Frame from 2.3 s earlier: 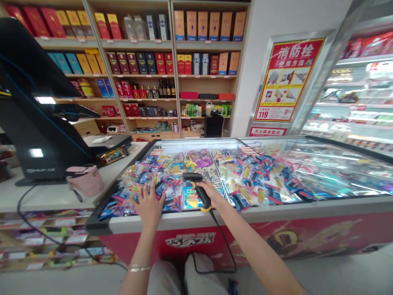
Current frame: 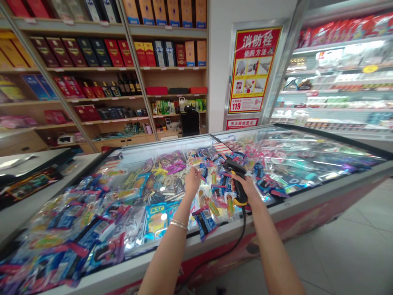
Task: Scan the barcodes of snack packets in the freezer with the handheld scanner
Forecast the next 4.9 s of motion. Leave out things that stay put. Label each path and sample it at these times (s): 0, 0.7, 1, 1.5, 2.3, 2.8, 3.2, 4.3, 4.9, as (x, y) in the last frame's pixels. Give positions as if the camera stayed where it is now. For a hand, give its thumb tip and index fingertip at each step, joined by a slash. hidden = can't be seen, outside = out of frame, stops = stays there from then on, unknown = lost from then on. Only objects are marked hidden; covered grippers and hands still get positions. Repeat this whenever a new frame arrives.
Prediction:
black and yellow handheld barcode scanner: (238, 180) (213, 172) (216, 171) (217, 171) (218, 169) (154, 202) (128, 216) (128, 217) (185, 182)
small blue snack packet: (202, 171) (186, 166) (181, 164) (183, 165) (168, 167) (54, 207) hidden hidden hidden
left hand: (199, 173)/(199, 172) (180, 166)/(182, 164) (176, 165)/(178, 162) (178, 165)/(178, 161) (160, 169)/(165, 165) (35, 212)/(49, 203) (57, 229)/(58, 219) (48, 251)/(53, 239) (107, 194)/(112, 184)
right hand: (231, 175)/(233, 179) (206, 172)/(211, 173) (208, 172)/(213, 173) (209, 172)/(213, 172) (209, 168)/(213, 169) (144, 202)/(150, 205) (120, 216)/(123, 218) (120, 218)/(124, 220) (176, 180)/(178, 182)

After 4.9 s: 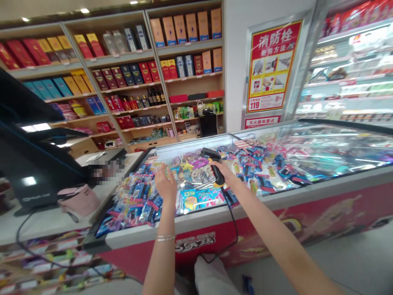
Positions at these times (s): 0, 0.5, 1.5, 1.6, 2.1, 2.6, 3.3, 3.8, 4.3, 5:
black and yellow handheld barcode scanner: (216, 166) (246, 157) (244, 160) (243, 159) (243, 155) (222, 155) (223, 152) (218, 157) (180, 187) (181, 186)
clear packet with yellow snack: hidden hidden (215, 158) (210, 155) (201, 154) (191, 154) (196, 153) (145, 172) hidden hidden
left hand: (167, 169)/(167, 165) (209, 155)/(209, 152) (214, 164)/(212, 160) (210, 160)/(207, 157) unknown
right hand: (209, 163)/(211, 166) (240, 154)/(242, 157) (238, 157)/(240, 159) (237, 157)/(239, 159) (238, 154)/(236, 153) (222, 159)/(222, 155) (221, 159)/(222, 156) (208, 160)/(212, 159) (174, 188)/(176, 188) (175, 186)/(178, 189)

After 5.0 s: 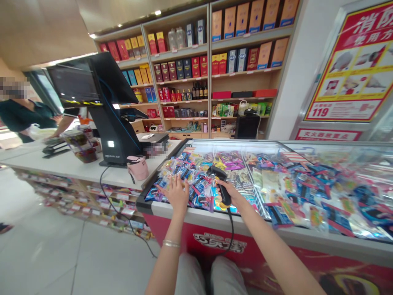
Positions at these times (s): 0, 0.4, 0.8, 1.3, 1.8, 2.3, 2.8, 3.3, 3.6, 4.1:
black and yellow handheld barcode scanner: (222, 183) (222, 183) (222, 183) (223, 184) (223, 183) (285, 178) (332, 193) (326, 190) (291, 162) (272, 172)
clear packet with yellow snack: hidden hidden hidden hidden hidden hidden (284, 197) (277, 184) (237, 163) (235, 162)
left hand: (186, 181)/(180, 174) (185, 182)/(180, 175) (185, 182)/(182, 175) (188, 182)/(183, 174) (188, 182)/(183, 174) (234, 174)/(229, 164) (283, 196)/(275, 191) (276, 181)/(270, 177) (236, 160)/(231, 161) (232, 158)/(225, 158)
right hand: (216, 181)/(217, 184) (216, 181)/(217, 183) (216, 181)/(217, 183) (216, 181)/(218, 184) (218, 180)/(220, 183) (276, 172)/(277, 175) (328, 185)/(325, 189) (325, 182)/(318, 184) (291, 154)/(284, 158) (271, 165)/(262, 170)

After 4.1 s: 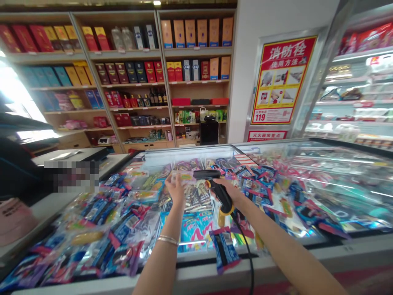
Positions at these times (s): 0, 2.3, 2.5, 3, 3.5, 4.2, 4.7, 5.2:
black and yellow handheld barcode scanner: (216, 188) (203, 174) (168, 184) (162, 195) (172, 178) (244, 170) (240, 176) (241, 175)
clear packet with yellow snack: (183, 177) (146, 174) (132, 176) hidden hidden hidden hidden hidden
clear pink-edged packet with yellow snack: (222, 220) (222, 220) (222, 220) (222, 220) (222, 220) (222, 221) (202, 173) (198, 176)
left hand: (178, 174)/(172, 174) (156, 176)/(152, 169) (136, 181)/(128, 176) (130, 188)/(129, 186) (140, 174)/(139, 169) (226, 220)/(222, 202) (204, 175)/(201, 166) (204, 184)/(199, 178)
right hand: (214, 179)/(207, 185) (199, 169)/(195, 167) (164, 179)/(160, 180) (158, 188)/(156, 190) (167, 172)/(165, 172) (240, 164)/(238, 167) (234, 170)/(233, 176) (235, 169)/(234, 174)

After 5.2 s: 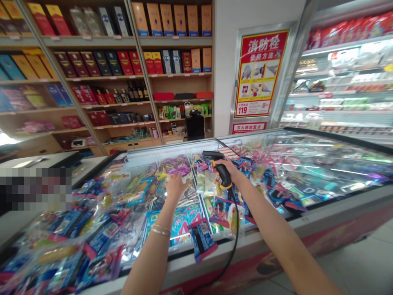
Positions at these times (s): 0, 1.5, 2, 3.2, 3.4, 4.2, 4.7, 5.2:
black and yellow handheld barcode scanner: (220, 168) (216, 171) (216, 172) (214, 174) (214, 170) (130, 222) (129, 228) (128, 228)
left hand: (188, 180)/(182, 175) (184, 170)/(181, 161) (186, 172)/(183, 161) (189, 176)/(187, 167) (183, 174)/(180, 162) (84, 231)/(86, 216) (82, 247)/(90, 229) (82, 247)/(92, 229)
right hand: (215, 163)/(214, 168) (210, 165)/(208, 169) (209, 166)/(209, 172) (208, 168)/(208, 172) (207, 165)/(207, 168) (126, 215)/(123, 220) (122, 221)/(121, 227) (122, 221)/(122, 225)

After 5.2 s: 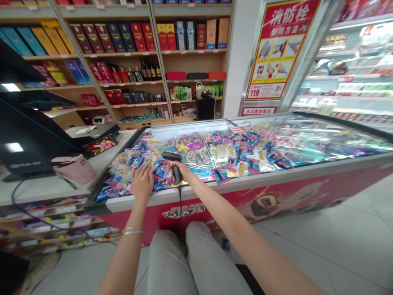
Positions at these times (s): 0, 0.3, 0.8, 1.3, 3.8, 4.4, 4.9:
black and yellow handheld barcode scanner: (175, 166) (196, 158) (242, 163) (230, 148) (218, 152) stops
blue snack packet with pink ends: (220, 175) (220, 175) (219, 176) (200, 145) (197, 148) (192, 145) (193, 146)
left hand: (152, 172)/(153, 166) (160, 166)/(159, 159) (224, 188)/(225, 170) (201, 142)/(202, 144) (194, 142)/(196, 144) (192, 139)/(192, 140) unknown
right hand: (171, 162)/(171, 164) (191, 154)/(190, 156) (238, 157)/(236, 159) (227, 142)/(226, 145) (214, 148)/(213, 151) stops

